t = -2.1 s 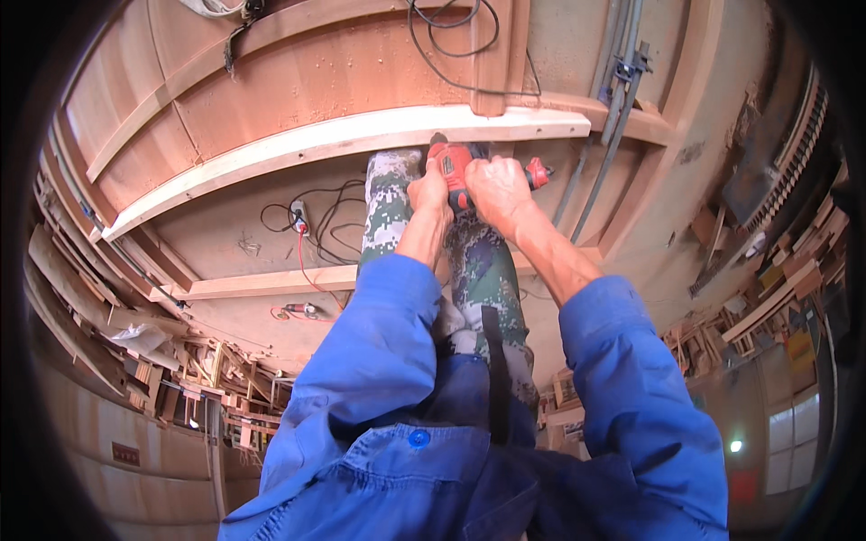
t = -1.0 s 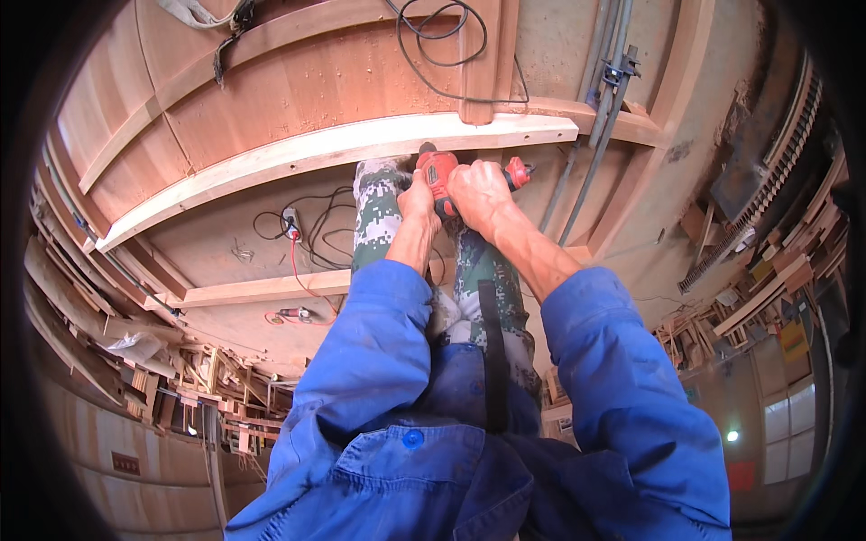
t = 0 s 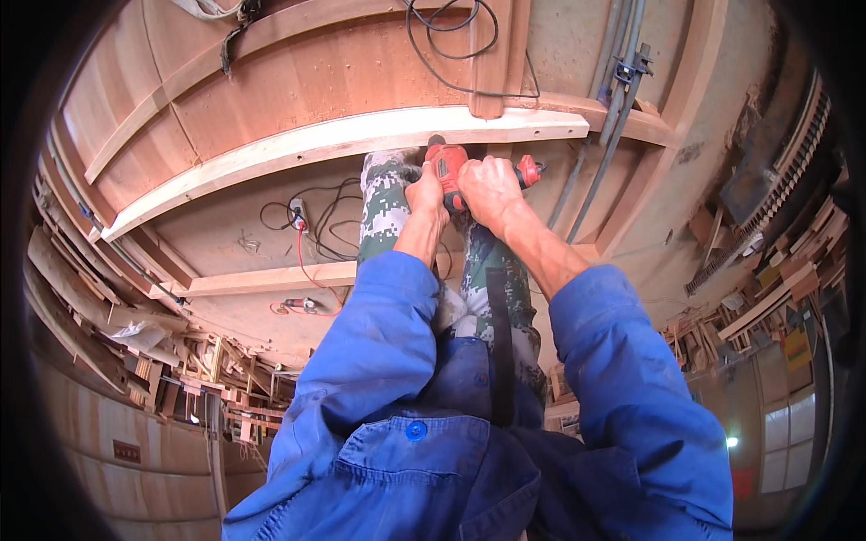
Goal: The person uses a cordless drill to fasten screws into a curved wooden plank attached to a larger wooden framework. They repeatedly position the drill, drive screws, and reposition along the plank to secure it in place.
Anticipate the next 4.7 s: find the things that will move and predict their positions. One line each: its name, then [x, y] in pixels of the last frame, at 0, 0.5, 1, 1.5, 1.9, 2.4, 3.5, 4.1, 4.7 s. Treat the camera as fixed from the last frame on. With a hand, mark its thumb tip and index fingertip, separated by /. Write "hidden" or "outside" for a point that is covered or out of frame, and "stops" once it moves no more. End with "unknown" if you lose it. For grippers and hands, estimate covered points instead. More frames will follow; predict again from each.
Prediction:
right hand: [480, 192]/[478, 181] [479, 191]/[477, 179] [479, 191]/[475, 176] [486, 195]/[484, 180] [478, 187]/[477, 179] [477, 191]/[475, 181] [497, 209]/[491, 193] [478, 185]/[478, 177] [480, 182]/[476, 176]

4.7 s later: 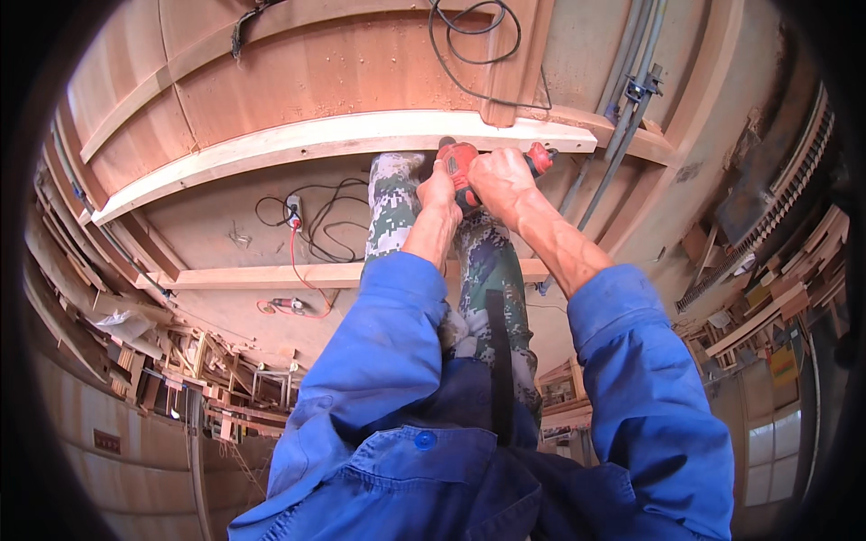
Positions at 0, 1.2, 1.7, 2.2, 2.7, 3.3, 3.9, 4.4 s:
red power drill: [460, 168] [542, 314] [518, 288] [467, 230] [467, 205] [458, 185] [452, 173] [451, 173]
left hand: [433, 160]/[443, 166] [481, 337]/[477, 319] [358, 350]/[378, 339] [494, 252]/[460, 218] [486, 223]/[454, 196] [460, 172]/[441, 169] [440, 160]/[434, 162] [441, 159]/[436, 162]
right hand: [490, 187]/[487, 181] [529, 374]/[538, 351] [508, 343]/[516, 321] [452, 283]/[462, 261] [452, 253]/[462, 233] [465, 231]/[472, 218] [461, 215]/[473, 201] [465, 212]/[475, 195]

